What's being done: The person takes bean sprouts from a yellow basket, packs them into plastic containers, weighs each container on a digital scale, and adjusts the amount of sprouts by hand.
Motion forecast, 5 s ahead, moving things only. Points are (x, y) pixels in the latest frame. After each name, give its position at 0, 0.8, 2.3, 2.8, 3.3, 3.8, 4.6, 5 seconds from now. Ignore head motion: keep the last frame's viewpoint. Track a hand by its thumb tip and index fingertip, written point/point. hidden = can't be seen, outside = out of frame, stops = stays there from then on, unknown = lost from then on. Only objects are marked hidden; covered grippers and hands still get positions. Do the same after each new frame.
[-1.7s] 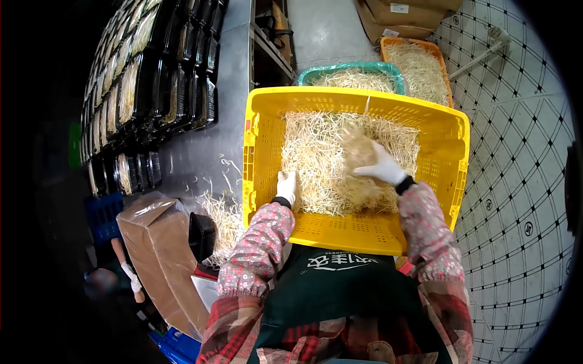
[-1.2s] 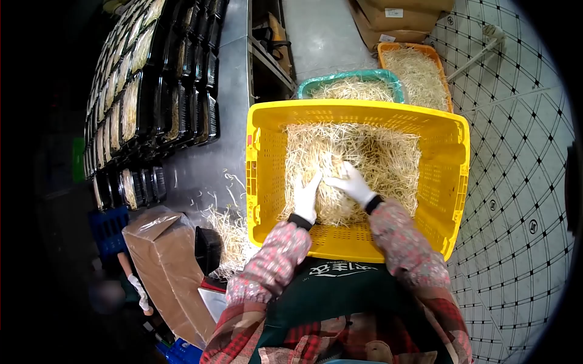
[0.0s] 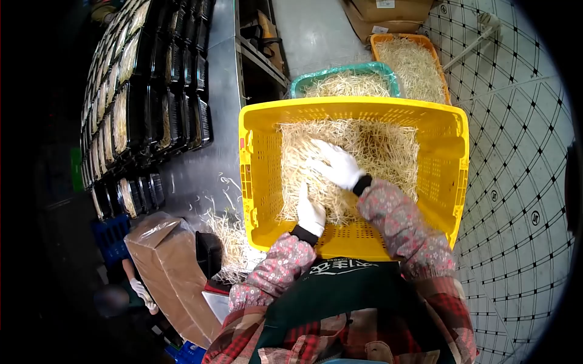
black plastic tray: (209, 254) (209, 254) (209, 254) (209, 254) (209, 254) (209, 254) (189, 285) (206, 327)
bunch of bean sprouts: hidden hidden hidden (325, 186) (318, 202) (326, 176) (252, 223) (209, 325)
left hand: (301, 185)/(309, 177) (323, 219)/(315, 177) (318, 187)/(317, 174) (302, 190)/(298, 196) (296, 198)/(300, 195) (198, 275)/(194, 280) (186, 299)/(178, 300) (212, 330)/(201, 331)
right hand: (311, 163)/(316, 141) (341, 216)/(338, 173) (376, 148)/(377, 145) (335, 164)/(341, 132) (328, 210)/(322, 170) (335, 191)/(333, 146) (273, 233)/(241, 201) (213, 326)/(197, 323)

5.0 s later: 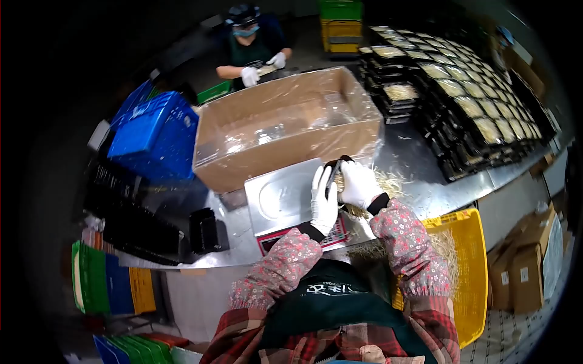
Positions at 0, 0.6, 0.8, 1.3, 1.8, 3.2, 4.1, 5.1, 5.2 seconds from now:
black plastic tray: (336, 177) (301, 189) (304, 185) (304, 184) (304, 179) (307, 177) (275, 197) (296, 176) (296, 176)
bunch of bean sprouts: (341, 182) (301, 185) (305, 183) (310, 184) (308, 178) (312, 176) (284, 197) (297, 176) (297, 176)
left hand: (334, 185)/(328, 168) (292, 189)/(287, 173) (278, 182)/(273, 167) (299, 187)/(298, 169) (287, 188)/(285, 165) (313, 189)/(297, 162) (279, 195)/(279, 184) (272, 181)/(266, 170) (265, 188)/(260, 179)
right hand: (340, 188)/(343, 166) (300, 197)/(293, 169) (332, 167)/(323, 143) (332, 186)/(323, 169) (351, 148)/(353, 146) (359, 148)/(361, 148) (308, 143)/(309, 136) (345, 126)/(349, 113) (349, 125)/(350, 116)

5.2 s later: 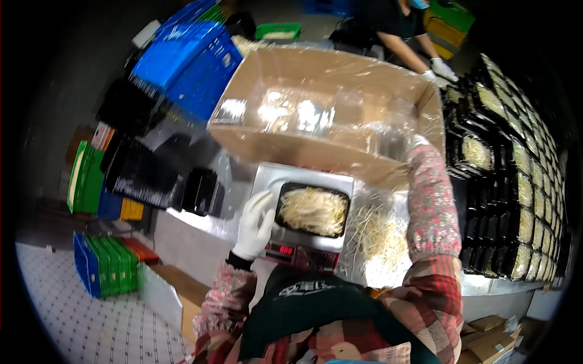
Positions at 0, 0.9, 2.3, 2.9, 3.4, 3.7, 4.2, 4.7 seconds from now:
black plastic tray: (312, 210) (308, 216) (313, 212) (336, 224) (486, 150) (489, 147) (486, 153) (486, 153)
black plastic tray: (200, 190) (200, 190) (200, 190) (200, 190) (200, 190) (200, 190) (199, 191) (188, 171)
clear plastic lid: (394, 143) (307, 219) (312, 213) (337, 224) (487, 148) (489, 146) (488, 152) (488, 152)
bunch of bean sprouts: (312, 210) (308, 217) (313, 213) (337, 227) (487, 148) (489, 146) (488, 152) (488, 152)
left hand: (271, 213)/(271, 197) (279, 229)/(282, 212) (286, 224)/(293, 227) (296, 233)/(308, 243) (250, 229)/(258, 230) (229, 232)/(228, 227) (209, 206)/(202, 203) (198, 186)/(193, 196)
right hand: (406, 151)/(413, 141) (346, 232)/(351, 208) (343, 212)/(356, 220) (351, 213)/(350, 203) (490, 155)/(492, 160) (494, 158)/(489, 161) (424, 214)/(424, 206) (267, 265)/(266, 241)

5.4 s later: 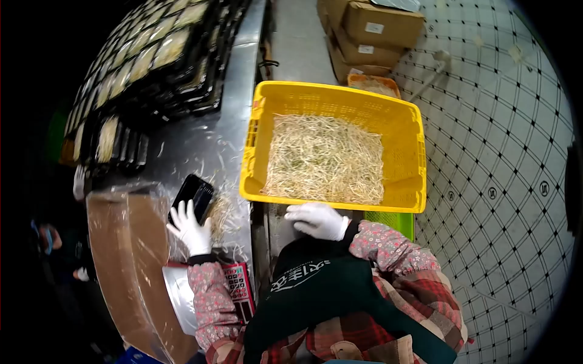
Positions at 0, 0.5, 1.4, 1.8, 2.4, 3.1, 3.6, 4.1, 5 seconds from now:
left hand: (207, 220)/(189, 201) (301, 181)/(288, 151) (294, 173)/(293, 163) (283, 160)/(266, 151) (313, 180)/(306, 170) (309, 162)/(308, 158) (287, 159)/(286, 155) (287, 153)/(273, 139) (304, 162)/(292, 157)
right hand: (298, 226)/(290, 217) (355, 154)/(367, 140) (332, 159)/(329, 154) (354, 135)/(366, 130) (365, 155)/(369, 150) (361, 193)/(352, 179) (363, 186)/(358, 181) (337, 146)/(335, 143) (313, 157)/(310, 147)

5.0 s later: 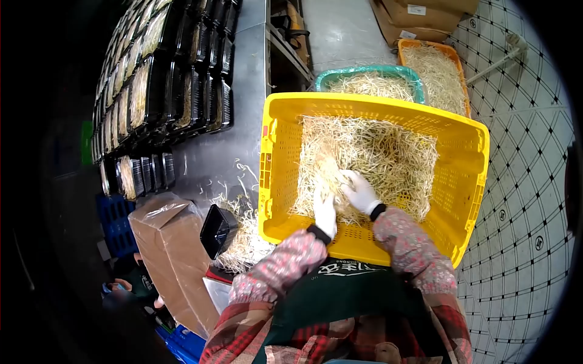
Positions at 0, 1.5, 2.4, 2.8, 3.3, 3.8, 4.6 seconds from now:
left hand: (333, 192)/(321, 180) (320, 133)/(317, 118) (323, 220)/(320, 177) (312, 211)/(314, 187) (312, 210)/(321, 188) (311, 209)/(319, 187) (325, 192)/(312, 158)
right hand: (343, 187)/(341, 171) (342, 135)/(342, 122) (360, 219)/(352, 184) (383, 201)/(375, 180) (349, 185)/(340, 163) (358, 193)/(357, 188) (380, 142)/(387, 142)

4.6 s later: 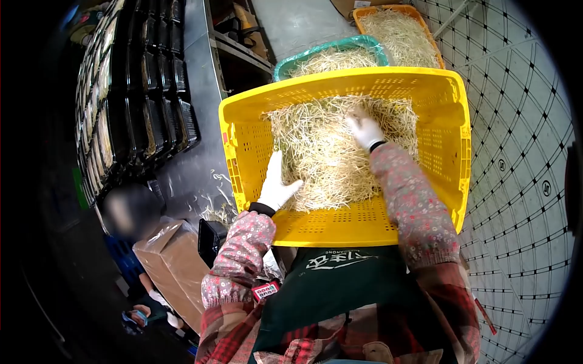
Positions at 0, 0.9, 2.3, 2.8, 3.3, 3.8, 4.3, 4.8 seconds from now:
black plastic tray: (212, 241) (212, 241) (212, 241) (212, 241) (214, 236) (202, 255) (223, 324) (233, 324)
bunch of bean sprouts: hidden (333, 191) (335, 151) (330, 154) (357, 149) (280, 207) (222, 335) (233, 330)
left hand: (300, 183)/(279, 152) (325, 218)/(318, 175) (308, 174)/(303, 167) (248, 208)/(246, 195) (208, 260)/(217, 258) (196, 281)/(192, 280) (227, 331)/(221, 327) (235, 328)/(225, 327)
right hand: (346, 118)/(356, 116) (348, 211)/(342, 173) (337, 153)/(359, 121) (338, 167)/(344, 136) (354, 151)/(353, 134) (291, 217)/(271, 183) (222, 328)/(213, 330) (244, 330)/(227, 326)

